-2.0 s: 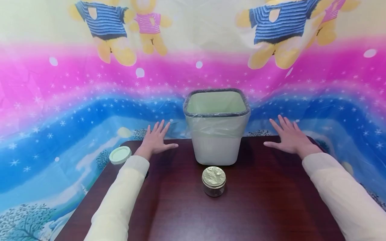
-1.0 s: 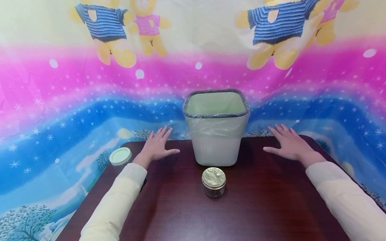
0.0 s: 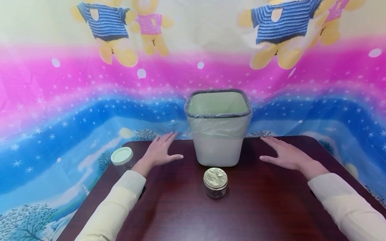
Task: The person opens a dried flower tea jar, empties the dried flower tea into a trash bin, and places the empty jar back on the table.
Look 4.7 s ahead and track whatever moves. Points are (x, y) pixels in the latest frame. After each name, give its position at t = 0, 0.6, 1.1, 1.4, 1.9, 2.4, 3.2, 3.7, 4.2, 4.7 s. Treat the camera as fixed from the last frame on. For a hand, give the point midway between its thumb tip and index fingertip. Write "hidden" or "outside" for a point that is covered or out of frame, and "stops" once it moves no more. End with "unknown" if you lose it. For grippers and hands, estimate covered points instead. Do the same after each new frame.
left hand: (182, 145) (185, 151) (190, 156) (194, 160) (199, 168) (206, 174) (211, 178) (211, 181) (215, 184) (217, 185)
right hand: (264, 148) (255, 159) (247, 167) (242, 172) (236, 177) (232, 181) (227, 182) (224, 181) (222, 180) (219, 181)

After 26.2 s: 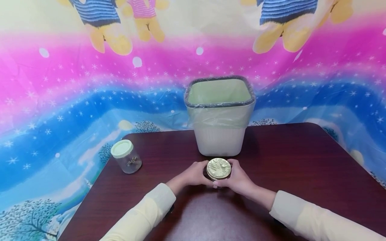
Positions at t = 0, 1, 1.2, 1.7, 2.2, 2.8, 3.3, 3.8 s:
gold jar lid: (219, 168) (219, 168) (219, 167) (219, 164) (231, 157) (241, 158) (241, 163) (240, 165)
right hand: (223, 172) (223, 171) (223, 170) (224, 166) (236, 160) (246, 160) (246, 167) (245, 168)

